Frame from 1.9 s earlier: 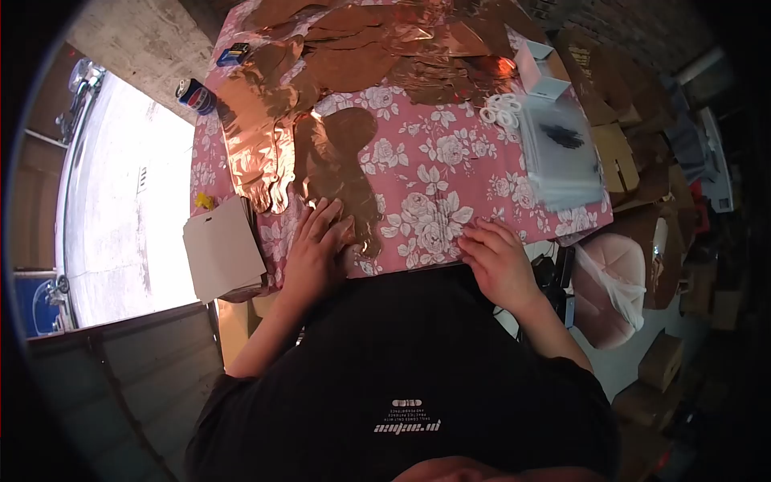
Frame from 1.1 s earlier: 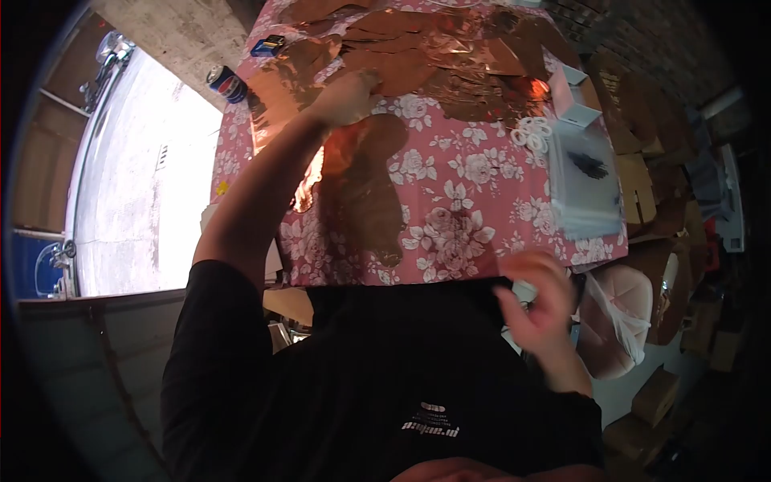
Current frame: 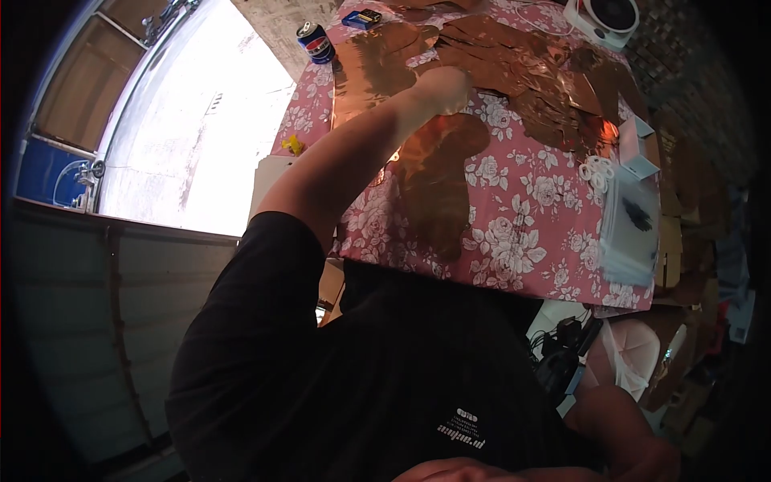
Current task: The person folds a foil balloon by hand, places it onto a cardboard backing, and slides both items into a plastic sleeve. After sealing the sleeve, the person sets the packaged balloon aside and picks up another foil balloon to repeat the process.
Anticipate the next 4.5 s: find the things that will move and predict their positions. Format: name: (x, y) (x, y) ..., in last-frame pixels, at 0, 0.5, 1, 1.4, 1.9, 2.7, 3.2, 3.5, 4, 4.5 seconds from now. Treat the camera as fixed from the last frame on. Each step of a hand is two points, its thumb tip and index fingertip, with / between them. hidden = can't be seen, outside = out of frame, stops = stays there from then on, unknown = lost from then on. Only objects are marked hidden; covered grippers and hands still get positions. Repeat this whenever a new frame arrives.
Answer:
copper foil letter A balloon: (488, 66) (486, 65) (491, 63) (491, 57) (496, 29) (473, 83) (436, 93) (451, 122) (466, 144) (474, 147)
clear plastic sleeve: hidden hidden hidden hidden hidden hidden (584, 277) (647, 267) (679, 231) (629, 231)
left hand: (463, 97)/(462, 94) (470, 92)/(462, 89) (471, 85)/(465, 82) (477, 74)/(471, 67) outside outside outside outside (534, 36)/(518, 37) (530, 48)/(508, 37)

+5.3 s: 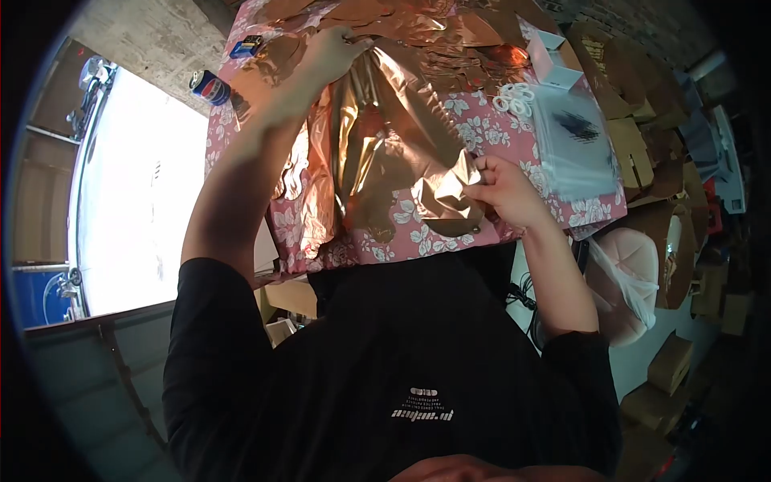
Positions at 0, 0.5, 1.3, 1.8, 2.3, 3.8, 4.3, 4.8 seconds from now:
copper foil letter A balloon: (383, 145) (396, 161) stops
copper foil balloon: (476, 30) (476, 30) (476, 30) (480, 22) (496, 20) (486, 25) (494, 24) (495, 24)
left hand: (371, 44)/(353, 43) (369, 118)/(370, 80) (406, 46)/(418, 28) (424, 33)/(429, 26) outside (469, 35)/(459, 37) (467, 28)/(461, 22) (467, 40)/(476, 36)
right hand: (467, 189)/(464, 172) (487, 194)/(498, 157) (491, 160)/(506, 146) (498, 163)/(511, 149) (503, 104)/(516, 96) (494, 62)/(501, 51) (502, 63)/(498, 58) (510, 63)/(498, 53)

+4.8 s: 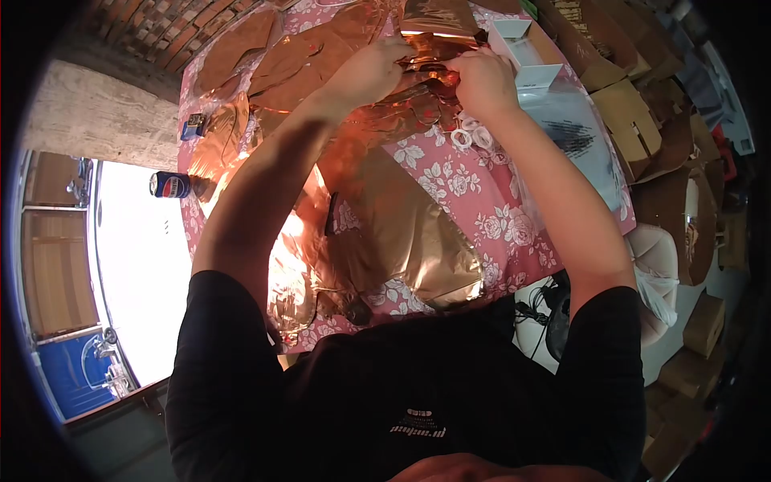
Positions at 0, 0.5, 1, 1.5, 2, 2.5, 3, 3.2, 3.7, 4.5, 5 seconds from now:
copper foil balloon: (434, 34) (438, 36) (438, 33) (425, 14) outside outside (185, 18) (148, 66) (137, 151) (232, 370) (246, 238)
left hand: (404, 65)/(416, 56) (412, 62)/(407, 67) (415, 64)/(408, 65) (399, 30)/(389, 36) outside unknown
right hand: (466, 77)/(449, 67) (469, 84)/(455, 68) (465, 77)/(458, 68) (428, 92)/(446, 67) (423, 76)/(449, 78) (436, 74)/(455, 62) (445, 64)/(449, 55) (433, 34)/(441, 29) (275, 169)/(289, 147) (200, 323)/(157, 271) (315, 286)/(308, 218)

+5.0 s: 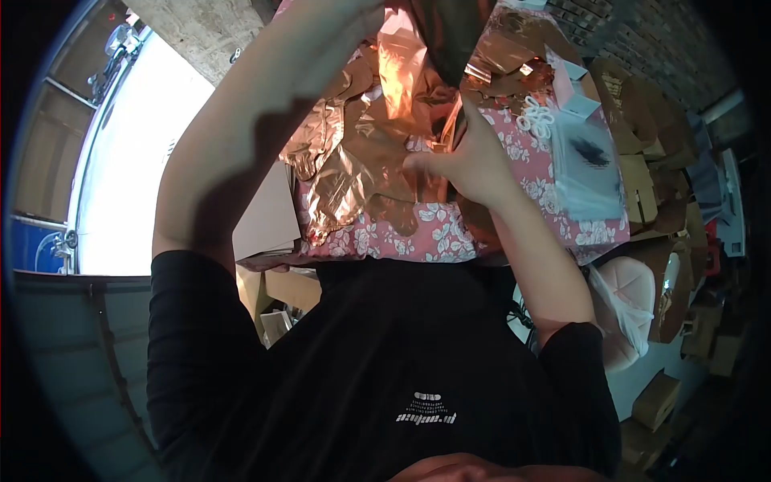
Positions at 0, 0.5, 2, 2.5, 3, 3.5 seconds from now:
copper foil balloon: (431, 66) (437, 156) (440, 170) (421, 157) stops
left hand: outside (408, 70)/(403, 74) (403, 102)/(390, 90) (321, 101)/(321, 79) (299, 135)/(304, 122) (296, 114)/(296, 114)
right hand: (423, 150)/(437, 103) (488, 222)/(493, 200) (509, 231)/(528, 208) (484, 226)/(491, 197) (450, 210)/(453, 187) (303, 106)/(318, 108)

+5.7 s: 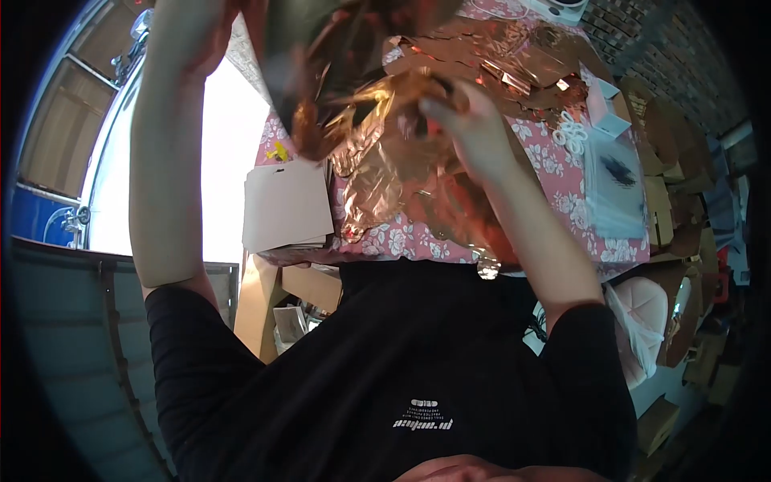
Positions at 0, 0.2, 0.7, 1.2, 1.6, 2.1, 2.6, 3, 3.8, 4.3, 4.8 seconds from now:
copper foil balloon: (343, 66) (437, 157) (508, 187) (509, 182) (512, 182) (492, 184) (503, 189) (505, 187) (497, 188) (478, 181) (481, 181)
left hand: outside (346, 13)/(347, 21) (445, 94)/(433, 93) (454, 107)/(440, 104) (455, 105)/(441, 101) (448, 102)/(433, 80) unknown
right hand: (419, 112)/(421, 94) (470, 230)/(470, 215) (517, 258)/(522, 265) (524, 259)/(531, 264) (524, 257)/(536, 264) (542, 258)/(566, 237) (549, 227)/(565, 215) (534, 203)/(551, 194) (532, 204)/(533, 178) (510, 203)/(511, 181) (493, 222)/(489, 193)

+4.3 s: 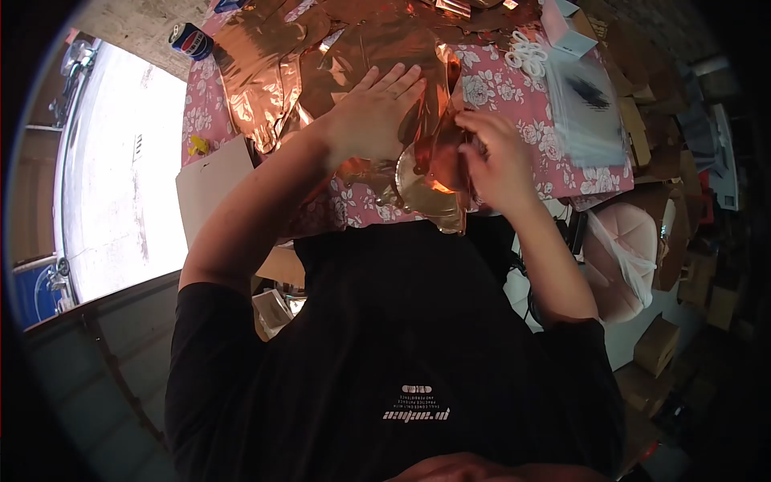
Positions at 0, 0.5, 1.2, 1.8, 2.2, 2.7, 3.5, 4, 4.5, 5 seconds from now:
copper foil letter A balloon: hidden hidden hidden hidden hidden hidden (307, 170) (325, 136) (435, 142) (433, 141)
copper foil balloon: (410, 127) (408, 127) (406, 129) (399, 139) (399, 141) (399, 135) (383, 122) (399, 124) (412, 125) (406, 130)
left hand: (396, 136)/(419, 78) (394, 138)/(409, 89) (393, 128)/(413, 85) (414, 104)/(441, 78) (420, 104)/(440, 84) (413, 74)/(433, 49) (296, 140)/(279, 143) (339, 103)/(327, 73) (416, 132)/(411, 99) (399, 133)/(393, 104)
right hand: (463, 143)/(460, 117) (445, 168)/(435, 135) (427, 145)/(429, 108) (428, 145)/(428, 106) (442, 163)/(444, 129) (443, 165)/(443, 130) (441, 165)/(440, 130) (442, 165)/(441, 129) (445, 176)/(451, 130) (440, 173)/(445, 133)

